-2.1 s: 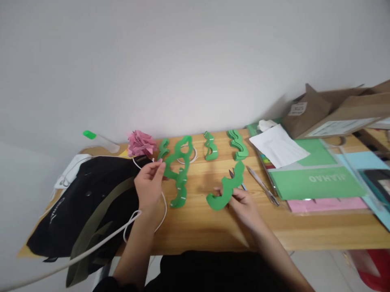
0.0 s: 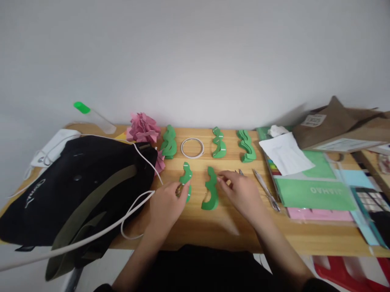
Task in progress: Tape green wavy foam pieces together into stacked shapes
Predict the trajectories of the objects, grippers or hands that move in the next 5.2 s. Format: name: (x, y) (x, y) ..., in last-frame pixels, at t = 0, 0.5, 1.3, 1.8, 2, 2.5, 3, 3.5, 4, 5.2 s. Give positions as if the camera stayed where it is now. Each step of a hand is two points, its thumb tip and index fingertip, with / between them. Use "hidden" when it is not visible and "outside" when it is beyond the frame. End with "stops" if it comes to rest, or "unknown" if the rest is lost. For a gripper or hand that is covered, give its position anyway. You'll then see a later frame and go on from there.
green wavy cutout with tape strips: (186, 178) (188, 203) stops
white tape roll: (192, 148) (192, 146) (190, 146) (215, 178) (211, 191) (223, 203) (230, 205) (231, 205) (229, 203) (190, 148)
blue-handled thread snips: (240, 174) (240, 174) (248, 190) (245, 189) (249, 190) (265, 207) (257, 200) (254, 198) (253, 194) (268, 165)
left hand: (185, 183)/(181, 191) (194, 157)/(202, 155) (199, 154)/(205, 155) (213, 171)/(200, 153) (218, 188)/(208, 166) (232, 204)/(229, 182) (236, 204)/(240, 184) (236, 203)/(242, 183) (237, 202)/(238, 181) (229, 172)/(236, 167)
right hand: (219, 179)/(216, 179) (241, 183)/(238, 182) (248, 198)/(247, 188) (248, 199)/(247, 191) (252, 197)/(249, 196) (266, 206)/(264, 204) (258, 199)/(258, 201) (257, 197)/(259, 204) (255, 193)/(256, 199) (240, 170)/(238, 176)

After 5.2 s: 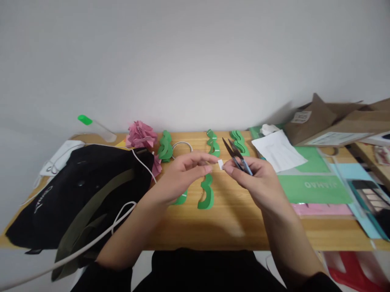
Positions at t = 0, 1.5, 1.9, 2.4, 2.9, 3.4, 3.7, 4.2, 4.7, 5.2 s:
blue-handled thread snips: (238, 157) (239, 160) (237, 157) (239, 163) (235, 184) (233, 185) (231, 183) (231, 182) stops
small white tape strip: (221, 164) (224, 168) (228, 171) (216, 160) stops
left hand: (213, 168)/(220, 163) (222, 170)/(220, 174) (222, 176)/(225, 184) (214, 160)/(210, 164) (210, 151)/(211, 158) (212, 154)/(213, 159) (211, 154)/(211, 161) (211, 154)/(212, 158) stops
right hand: (224, 166)/(224, 172) (224, 172)/(226, 176) (228, 168)/(230, 180) (244, 154)/(222, 162) (237, 174)/(222, 187) (235, 176)/(223, 188) stops

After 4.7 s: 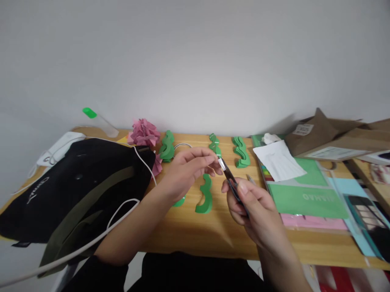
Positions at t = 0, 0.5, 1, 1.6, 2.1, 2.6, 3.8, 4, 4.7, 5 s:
blue-handled thread snips: (234, 187) (233, 187) (232, 184) (231, 180) (231, 179) (228, 178) (231, 193) (231, 198) (241, 193) (243, 195)
small white tape strip: (222, 164) (221, 164) (221, 164) (222, 165) (223, 167) (222, 167) (220, 176) (219, 183) hidden hidden
small white tape strip: hidden hidden hidden hidden hidden hidden (220, 147) (221, 155) (198, 195) (208, 200)
left hand: (217, 159)/(218, 163) (218, 158)/(219, 162) (217, 158)/(219, 162) (220, 159)/(218, 163) (225, 166)/(219, 167) (223, 165)/(217, 167) (220, 171)/(217, 150) (219, 180)/(220, 159) (189, 209)/(190, 191) (202, 218)/(202, 197)
right hand: (238, 181)/(226, 197) (237, 181)/(225, 196) (237, 181)/(226, 196) (236, 182)/(226, 197) (237, 182)/(226, 196) (235, 188)/(223, 192) (229, 198)/(227, 192) (229, 203)/(227, 201) (231, 199)/(230, 195) (211, 198)/(211, 200)

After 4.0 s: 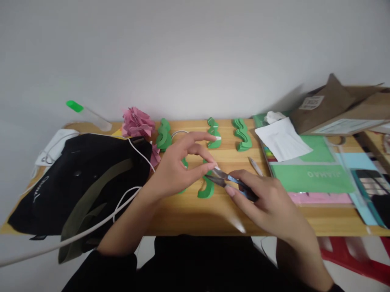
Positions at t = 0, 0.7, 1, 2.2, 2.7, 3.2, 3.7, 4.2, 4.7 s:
green wavy cutout: (208, 187) (208, 187) (208, 187) (208, 187) (208, 187) (200, 169) (202, 169) stops
blue-handled thread snips: (232, 182) (243, 176) (246, 178) stops
small white tape strip: (218, 138) (197, 181) (209, 185) (211, 191) (218, 188) (224, 199) hidden hidden hidden
left hand: (217, 165)/(217, 142) (189, 196)/(189, 178) (203, 204)/(202, 183) (209, 216)/(210, 191) (219, 217)/(216, 188) (215, 220)/(222, 198) (215, 216)/(226, 209) (218, 220)/(225, 203) (221, 213)/(235, 211)
right hand: (229, 188)/(227, 186) (233, 183)/(231, 179) (212, 183)/(212, 185) (212, 178)/(215, 166) (213, 178)/(218, 165) (214, 174)/(218, 163) (215, 173)/(219, 162) (216, 174)/(217, 161) (215, 172)/(215, 157)

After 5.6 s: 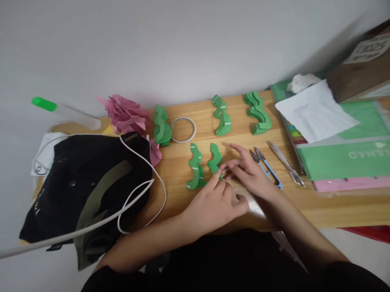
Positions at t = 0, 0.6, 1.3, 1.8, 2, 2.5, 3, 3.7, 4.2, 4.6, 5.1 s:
small white tape strip: hidden hidden hidden hidden hidden (225, 157) (218, 159) stops
left hand: (233, 196)/(238, 196) (228, 192)/(229, 188) (229, 197)/(227, 191) (226, 199)/(227, 191) (227, 200)/(227, 194) (224, 201)/(228, 196) (226, 202)/(228, 196) (227, 201)/(230, 193) (226, 202)/(228, 195) (226, 202)/(230, 191) (226, 201)/(230, 190)
right hand: (228, 164)/(226, 144) (230, 166)/(227, 143) (230, 164)/(229, 142) (230, 164)/(229, 143) (231, 164)/(230, 144) (226, 157)/(230, 161) (220, 157)/(221, 163) (219, 158)/(219, 165) (220, 157)/(221, 166) (217, 157)/(218, 164) (217, 158)/(219, 164)

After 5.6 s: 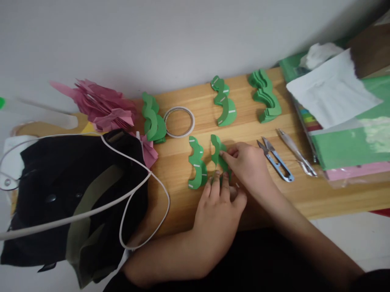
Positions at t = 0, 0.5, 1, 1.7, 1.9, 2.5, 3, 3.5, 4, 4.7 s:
green wavy cutout: (218, 154) (219, 155) (219, 155) (221, 160) (223, 160) (223, 160) (220, 168) (223, 162) stops
small white tape strip: hidden hidden hidden (238, 189) (242, 185) (245, 193) (233, 159) (235, 150) hidden hidden
left hand: (235, 200)/(237, 190) (236, 200)/(236, 192) (237, 199)/(236, 192) (234, 205)/(239, 190) (236, 212)/(244, 190) (227, 211)/(238, 195) (193, 194)/(195, 175) (196, 190)/(202, 175) (208, 195)/(209, 182) (233, 210)/(234, 196)
right hand: (221, 151)/(228, 160) (232, 161)/(222, 154) (233, 164)/(223, 152) (248, 158)/(241, 154) (249, 176)/(244, 174) (250, 190)/(250, 194) (227, 187)/(235, 161) (232, 176)/(238, 149) (234, 172)/(239, 145) (234, 173)/(242, 145)

